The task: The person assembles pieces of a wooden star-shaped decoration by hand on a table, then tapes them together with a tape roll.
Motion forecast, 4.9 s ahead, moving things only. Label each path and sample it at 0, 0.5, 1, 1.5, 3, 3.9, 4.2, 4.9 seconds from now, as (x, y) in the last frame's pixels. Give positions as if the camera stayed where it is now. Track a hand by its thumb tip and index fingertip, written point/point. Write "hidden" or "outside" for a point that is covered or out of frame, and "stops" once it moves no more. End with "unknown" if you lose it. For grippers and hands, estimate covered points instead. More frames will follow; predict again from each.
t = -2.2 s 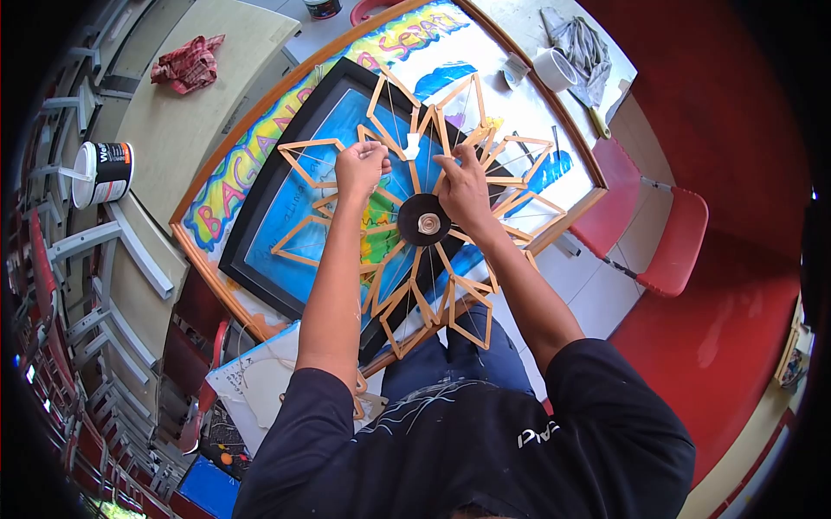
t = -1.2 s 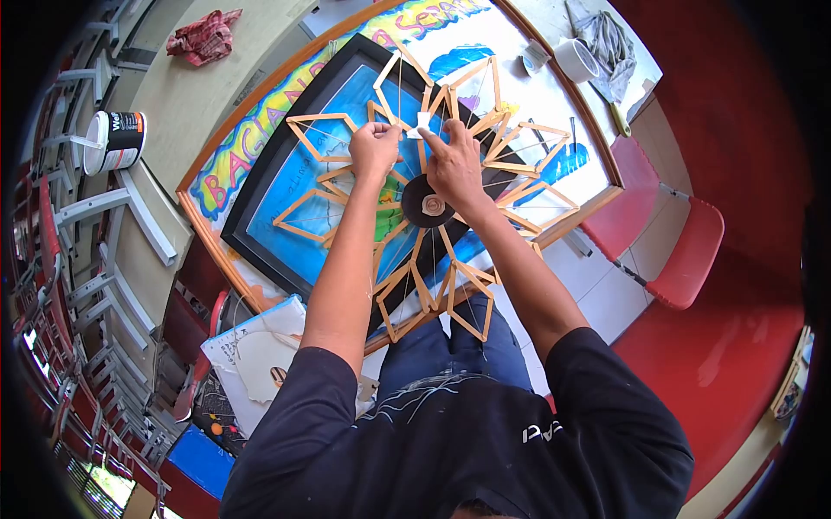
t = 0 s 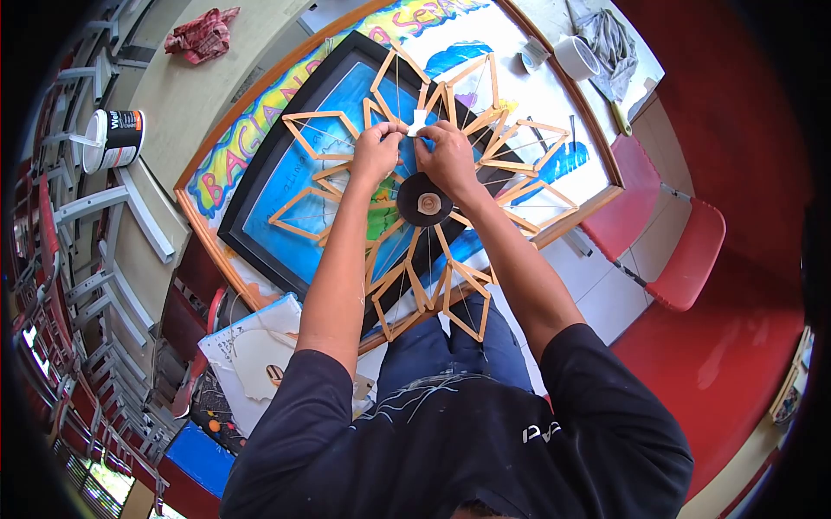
left hand: (399, 133)/(407, 133) (400, 136)/(410, 132) (401, 136)/(409, 131) (414, 127)/(405, 112) (416, 123)/(409, 117) (420, 118)/(413, 118) (428, 113)/(420, 116) (422, 113)/(413, 120)
right hand: (419, 139)/(419, 136) (414, 137)/(416, 132) (422, 130)/(424, 123) (425, 118)/(427, 108) (428, 117)/(432, 111) (446, 120)/(440, 114) (486, 138)/(485, 132) (506, 160)/(504, 152)

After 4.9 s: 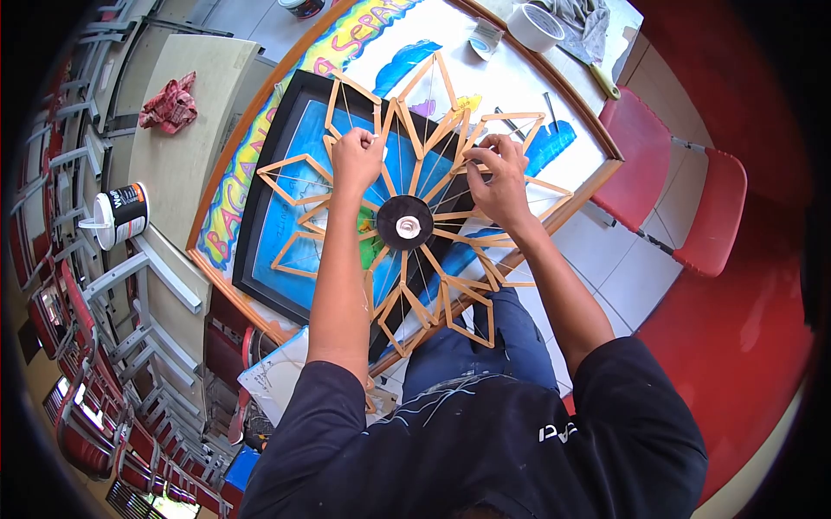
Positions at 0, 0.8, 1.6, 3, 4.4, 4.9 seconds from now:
right hand: (473, 167)/(468, 159) (443, 168)/(437, 159) (400, 157)/(394, 146) (395, 146)/(396, 139) (389, 145)/(384, 137) (392, 152)/(378, 140)

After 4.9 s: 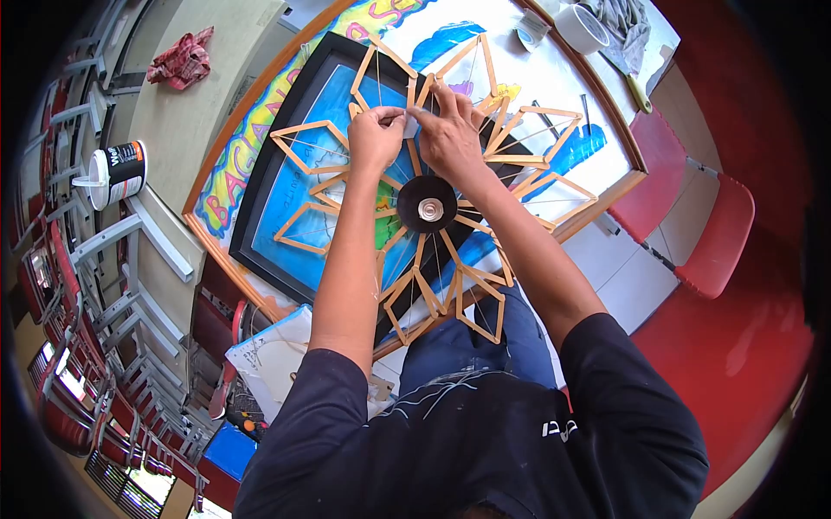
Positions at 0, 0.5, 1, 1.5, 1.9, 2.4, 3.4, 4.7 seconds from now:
left hand: (402, 113)/(402, 113) (388, 135)/(389, 130) (398, 133)/(394, 121) stops
right hand: (425, 130)/(411, 114) (431, 133)/(412, 116) (409, 137)/(412, 132) (408, 128)/(412, 137) (405, 129)/(410, 133) (404, 132)/(411, 130) stops

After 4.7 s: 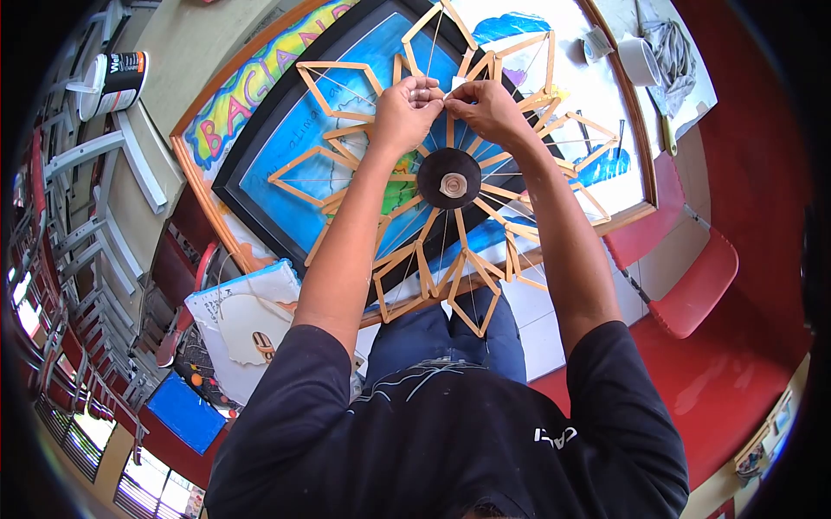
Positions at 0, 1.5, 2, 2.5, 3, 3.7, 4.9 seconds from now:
wooden star-shaped decoration: (451, 180) (451, 181) (449, 181) (450, 181) (450, 181) (450, 181) (466, 279)
small white piece of tape: (456, 84) (456, 83) (456, 82) (456, 84) (459, 90) (630, 77) hidden
left hand: (442, 101)/(436, 85) (445, 101)/(437, 83) (440, 99)/(436, 81) (443, 99)/(435, 82) (441, 98)/(435, 89) (434, 93)/(440, 90) (373, 272)/(365, 275)
right hand: (449, 103)/(450, 102) (450, 102)/(451, 101) (451, 103)/(453, 104) (451, 101)/(453, 104) (474, 97)/(481, 101) (617, 98)/(622, 98) (571, 395)/(574, 398)

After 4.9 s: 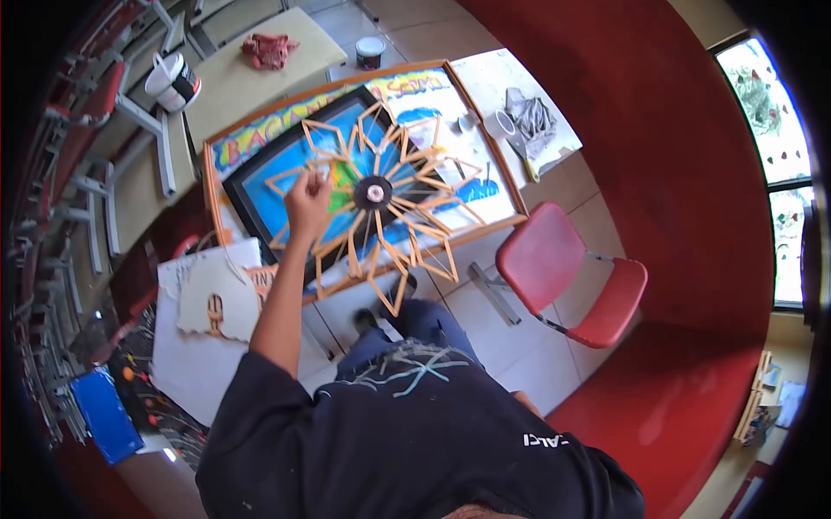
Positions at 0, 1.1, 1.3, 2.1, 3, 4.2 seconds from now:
left hand: (330, 179)/(325, 183) (367, 121)/(357, 116) stops
right hand: (499, 396)/(505, 403) (542, 260)/(542, 261) (532, 252)/(533, 254) (504, 223)/(506, 226) (496, 218)/(503, 220) (497, 217)/(503, 220)

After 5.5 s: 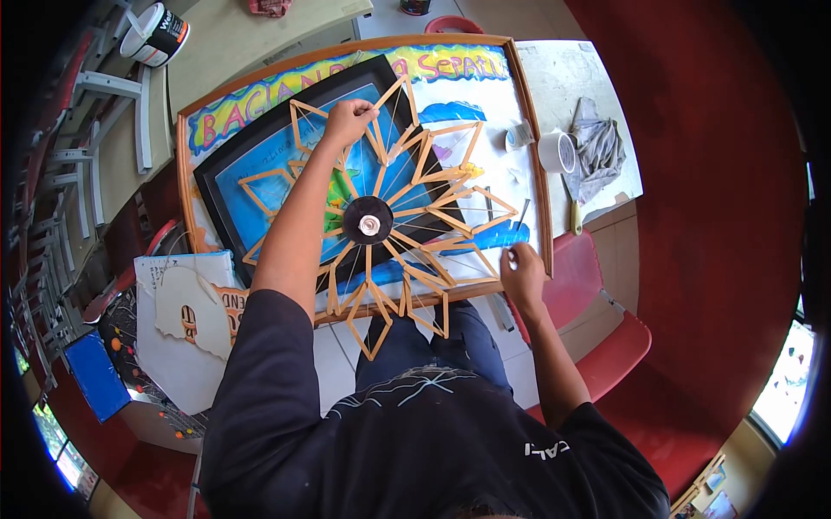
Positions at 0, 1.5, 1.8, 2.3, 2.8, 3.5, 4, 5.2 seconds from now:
right hand: (505, 253)/(510, 252) (404, 121)/(410, 105) (409, 102)/(420, 88) (408, 104)/(412, 98) (414, 108)/(419, 97) (402, 177)/(387, 161) (400, 176)/(385, 160) (394, 179)/(387, 160)

